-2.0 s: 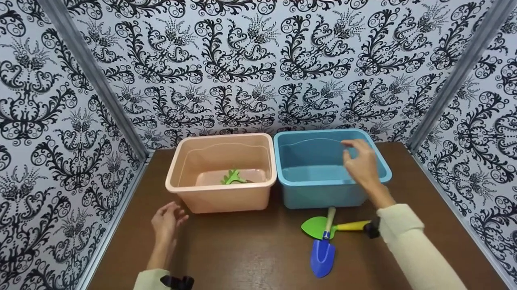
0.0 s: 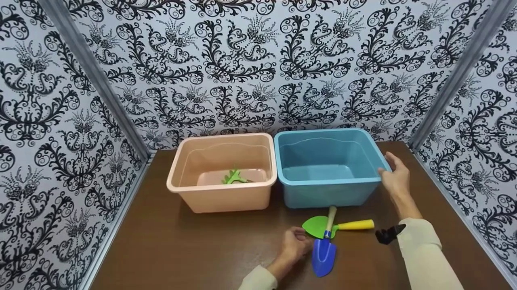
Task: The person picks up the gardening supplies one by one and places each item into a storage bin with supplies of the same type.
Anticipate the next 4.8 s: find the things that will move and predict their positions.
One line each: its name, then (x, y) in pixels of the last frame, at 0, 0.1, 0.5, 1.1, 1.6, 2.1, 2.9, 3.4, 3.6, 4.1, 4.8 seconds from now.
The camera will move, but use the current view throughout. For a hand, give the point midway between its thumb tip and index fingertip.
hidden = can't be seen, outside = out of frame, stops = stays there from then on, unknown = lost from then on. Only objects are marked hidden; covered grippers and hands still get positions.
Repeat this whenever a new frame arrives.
blue trowel with wooden handle: (326, 242) (326, 242) (326, 242) (327, 242) (327, 241) (330, 240) (332, 219) (324, 182) (323, 168) (319, 154) (318, 163)

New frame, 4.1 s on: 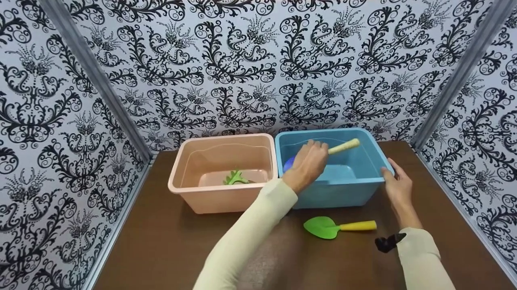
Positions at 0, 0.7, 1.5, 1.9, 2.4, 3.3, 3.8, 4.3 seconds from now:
blue trowel with wooden handle: (320, 155) (319, 163) (322, 173) (322, 175) (322, 177) hidden hidden hidden
left hand: (325, 157) (325, 165) (325, 177) (326, 178) (326, 178) (358, 191) (351, 214) (346, 232)

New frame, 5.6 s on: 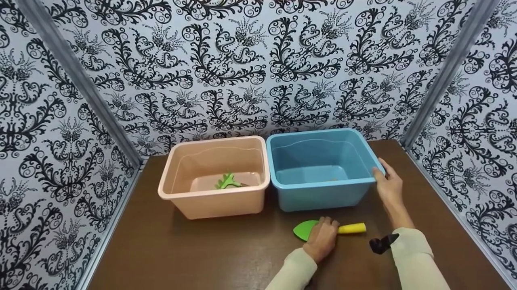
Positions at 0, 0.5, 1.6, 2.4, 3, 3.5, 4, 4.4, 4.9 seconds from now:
green trowel with yellow handle: (330, 230) (323, 230) (311, 210) (310, 165) (310, 158) (310, 165) (312, 168) (314, 174) hidden
left hand: (335, 232) (330, 232) (319, 213) (316, 168) (318, 159) (318, 168) (320, 172) (322, 176) (322, 178)

